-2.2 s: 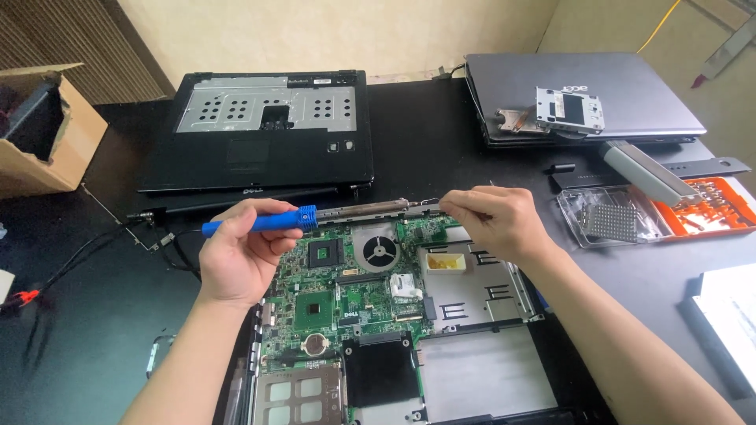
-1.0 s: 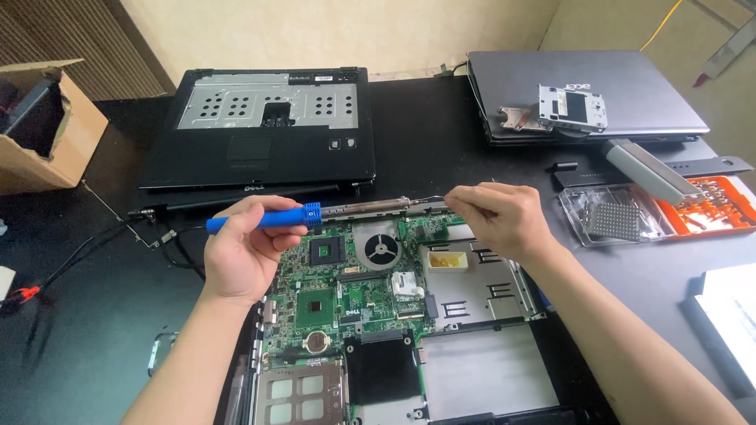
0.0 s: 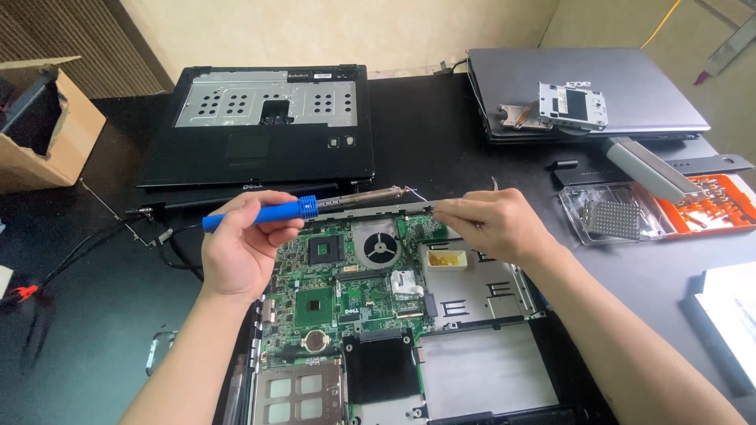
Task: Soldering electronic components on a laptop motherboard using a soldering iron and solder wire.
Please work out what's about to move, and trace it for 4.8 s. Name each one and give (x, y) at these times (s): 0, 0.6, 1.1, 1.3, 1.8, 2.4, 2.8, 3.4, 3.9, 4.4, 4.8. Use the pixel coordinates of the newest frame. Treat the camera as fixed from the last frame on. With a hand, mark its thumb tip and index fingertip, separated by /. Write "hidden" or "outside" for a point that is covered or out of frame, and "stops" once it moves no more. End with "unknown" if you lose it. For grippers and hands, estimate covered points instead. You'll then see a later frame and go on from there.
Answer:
blue-handled soldering iron: (307, 207) (311, 210) (318, 220) (323, 225) (325, 216) (319, 211) (307, 202) (304, 200) (306, 203) (305, 199) (315, 205)
left hand: (252, 203)/(284, 197) (257, 202)/(288, 198) (263, 206)/(298, 207) (273, 209)/(306, 212) (281, 204)/(307, 203) (271, 201)/(299, 200) (252, 197)/(281, 193) (247, 196)/(275, 191) (250, 197)/(280, 194) (250, 196)/(278, 192) (264, 198)/(290, 193)
right hand: (444, 210)/(435, 208) (451, 201)/(440, 199) (445, 210)/(435, 212) (446, 210)/(436, 211) (446, 208)/(438, 210) (443, 213)/(434, 212) (445, 207)/(438, 208) (444, 209)/(438, 208) (444, 210)/(434, 210) (444, 207)/(437, 210) (453, 196)/(445, 201)

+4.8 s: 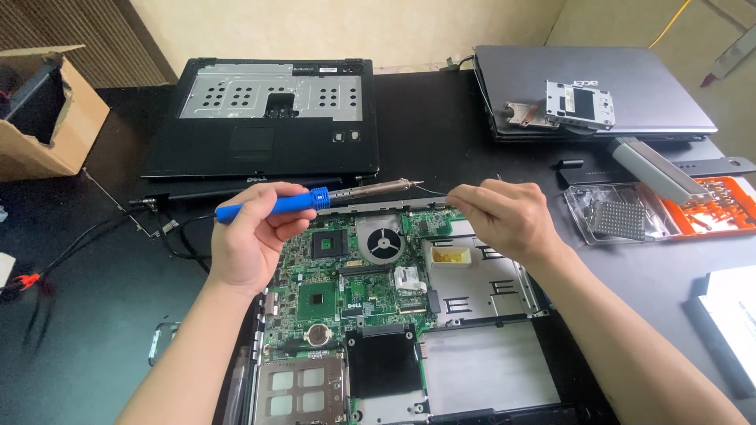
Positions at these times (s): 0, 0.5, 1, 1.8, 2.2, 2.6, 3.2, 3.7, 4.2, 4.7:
blue-handled soldering iron: (320, 198) (323, 202) (272, 194) (297, 227) (298, 227) (299, 229) (301, 233) (301, 243) (304, 248) (308, 249)
thin silver solder wire: (442, 194) (444, 189) (466, 205) (493, 245) (496, 250) (495, 250) (500, 258) (515, 272) (518, 280) (517, 280)
left hand: (269, 191)/(296, 187) (273, 193)/(300, 192) (201, 187)/(234, 185) (213, 205)/(251, 213) (214, 205)/(251, 212) (213, 207)/(250, 213) (221, 214)/(254, 214) (221, 216)/(256, 223) (226, 221)/(260, 226) (229, 221)/(264, 229)
right hand: (459, 193)/(451, 198) (463, 190)/(456, 195) (481, 199)/(469, 209) (512, 244)/(512, 245) (515, 248)/(513, 250) (513, 249)/(508, 250) (522, 251)/(514, 258) (534, 261)/(522, 266) (538, 264)/(523, 270) (537, 266)/(520, 268)

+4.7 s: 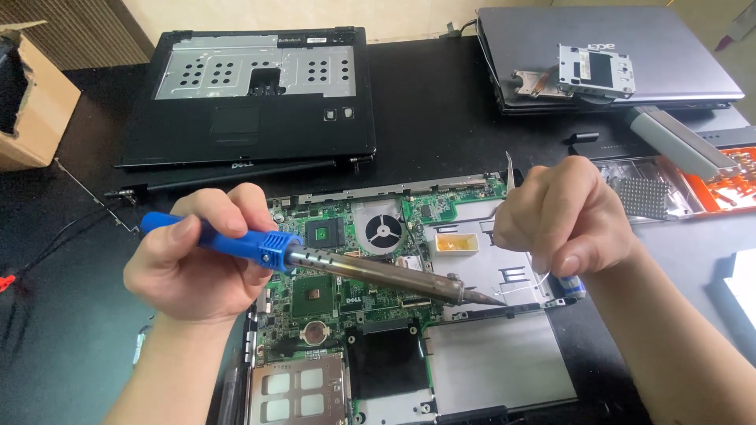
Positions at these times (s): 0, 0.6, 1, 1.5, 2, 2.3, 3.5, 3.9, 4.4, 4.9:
blue-handled soldering iron: (292, 254) (307, 156) (321, 183) (301, 179) (312, 179) (304, 178) (311, 176) stops
thin silver solder wire: (539, 286) (488, 246) (440, 256) (422, 272) (420, 269) (417, 265) (413, 270) stops
left hand: (196, 225)/(236, 233) (264, 224)/(295, 221) (401, 281)/(382, 256) (390, 270)/(369, 255) (390, 274)/(373, 255) (386, 270)/(368, 252) (384, 264)/(365, 249) (388, 265)/(369, 238) (379, 258)/(368, 243) (364, 256)/(368, 256)
right hand: (564, 270)/(542, 271) (505, 246)/(507, 251) (459, 260)/(466, 258) (443, 276)/(452, 272) (442, 269)/(451, 265) (443, 266)/(447, 264) (433, 282)/(440, 271) (431, 284)/(435, 273) stops

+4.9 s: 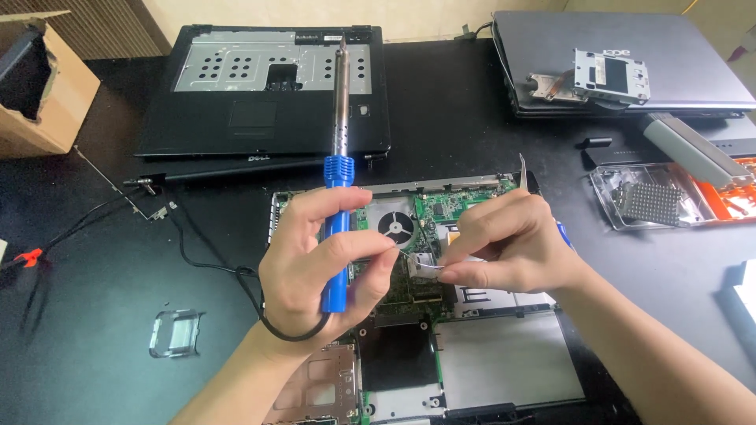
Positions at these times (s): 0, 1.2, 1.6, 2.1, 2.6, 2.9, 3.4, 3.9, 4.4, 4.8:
blue-handled soldering iron: (339, 168) (350, 171) (351, 172) (344, 171) (352, 173) (361, 177) (372, 182) (377, 189) stops
thin silver solder wire: (428, 266) (419, 264) (417, 253) (417, 257) (414, 259) (415, 258) (417, 260) (418, 267) (411, 272) (409, 271)
left hand: (386, 247)/(389, 247) (372, 244)/(380, 248) (377, 246)/(377, 248) (370, 242)/(379, 229) (373, 244)/(384, 244) (378, 248)/(388, 248) (387, 255)/(395, 252) (400, 257)/(399, 254) stops
right hand: (444, 279)/(447, 270) (437, 280)/(437, 268) (435, 267)/(436, 261) (436, 271)/(435, 264) (436, 271)/(435, 266) (436, 268)/(434, 264) (433, 267)/(435, 263) (433, 270)/(431, 269) (414, 300)/(411, 286) (417, 292)/(411, 284)

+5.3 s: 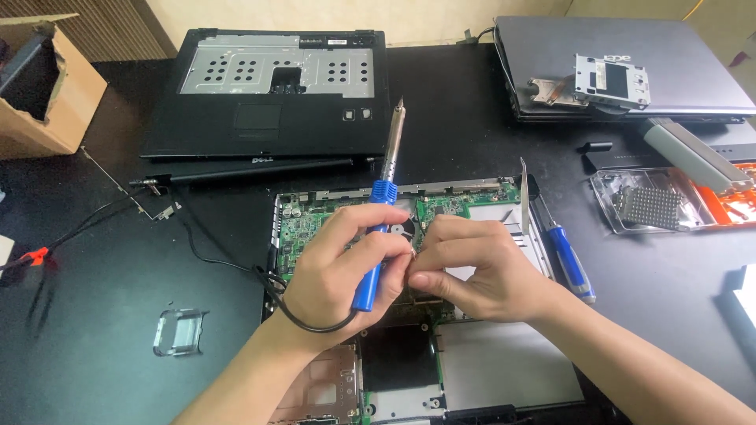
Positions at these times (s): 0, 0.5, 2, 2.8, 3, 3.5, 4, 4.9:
blue-handled soldering iron: (384, 191) (377, 186) (382, 190) (303, 159) (236, 172) (222, 214) (239, 182) (264, 196)
thin silver solder wire: (411, 262) (412, 260) (411, 258) (454, 195) (429, 218) (406, 257) (436, 239) (452, 224)
left hand: (405, 255)/(404, 251) (397, 248)/(404, 237) (403, 258)/(400, 258) (256, 167)/(254, 155) (140, 145)/(166, 144) (66, 174)/(131, 162) (112, 145)/(149, 147) (177, 175)/(202, 167)
right hand: (416, 282)/(412, 281) (422, 266)/(417, 272) (407, 269)/(410, 270) (459, 220)/(433, 223) (441, 237)/(424, 242) (424, 269)/(423, 253) (459, 252)/(452, 237) (477, 249)/(465, 233)

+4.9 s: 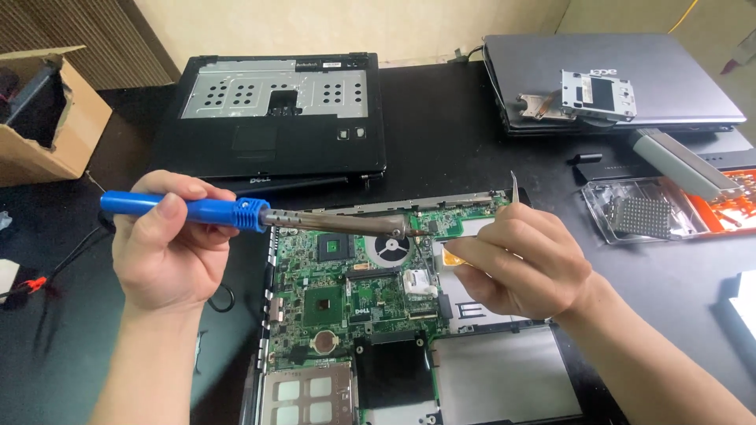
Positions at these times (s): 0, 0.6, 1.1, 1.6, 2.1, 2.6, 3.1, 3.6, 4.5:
blue-handled soldering iron: (260, 216) (263, 217) (260, 215) (255, 192) (363, 201) (342, 191) (330, 187) (339, 195) (381, 250)
thin silver solder wire: (441, 240) (440, 242) (440, 242) (441, 242) (413, 258) (408, 262) (402, 250) (400, 257) (481, 191)
left hand: (176, 199)/(200, 191) (180, 197)/(203, 192) (178, 197)/(200, 190) (169, 188)/(181, 185) (392, 289)/(399, 259) (375, 258)/(370, 262) (360, 247)/(362, 243) (366, 252)/(371, 250) (359, 252)/(355, 247)
right hand: (464, 263)/(453, 248) (466, 266)/(453, 247) (467, 263)/(452, 247) (464, 262)/(452, 246) (420, 274)/(425, 262) (428, 260)/(435, 255) (428, 250)/(433, 253) (422, 258)/(424, 254) (503, 188)/(506, 202)

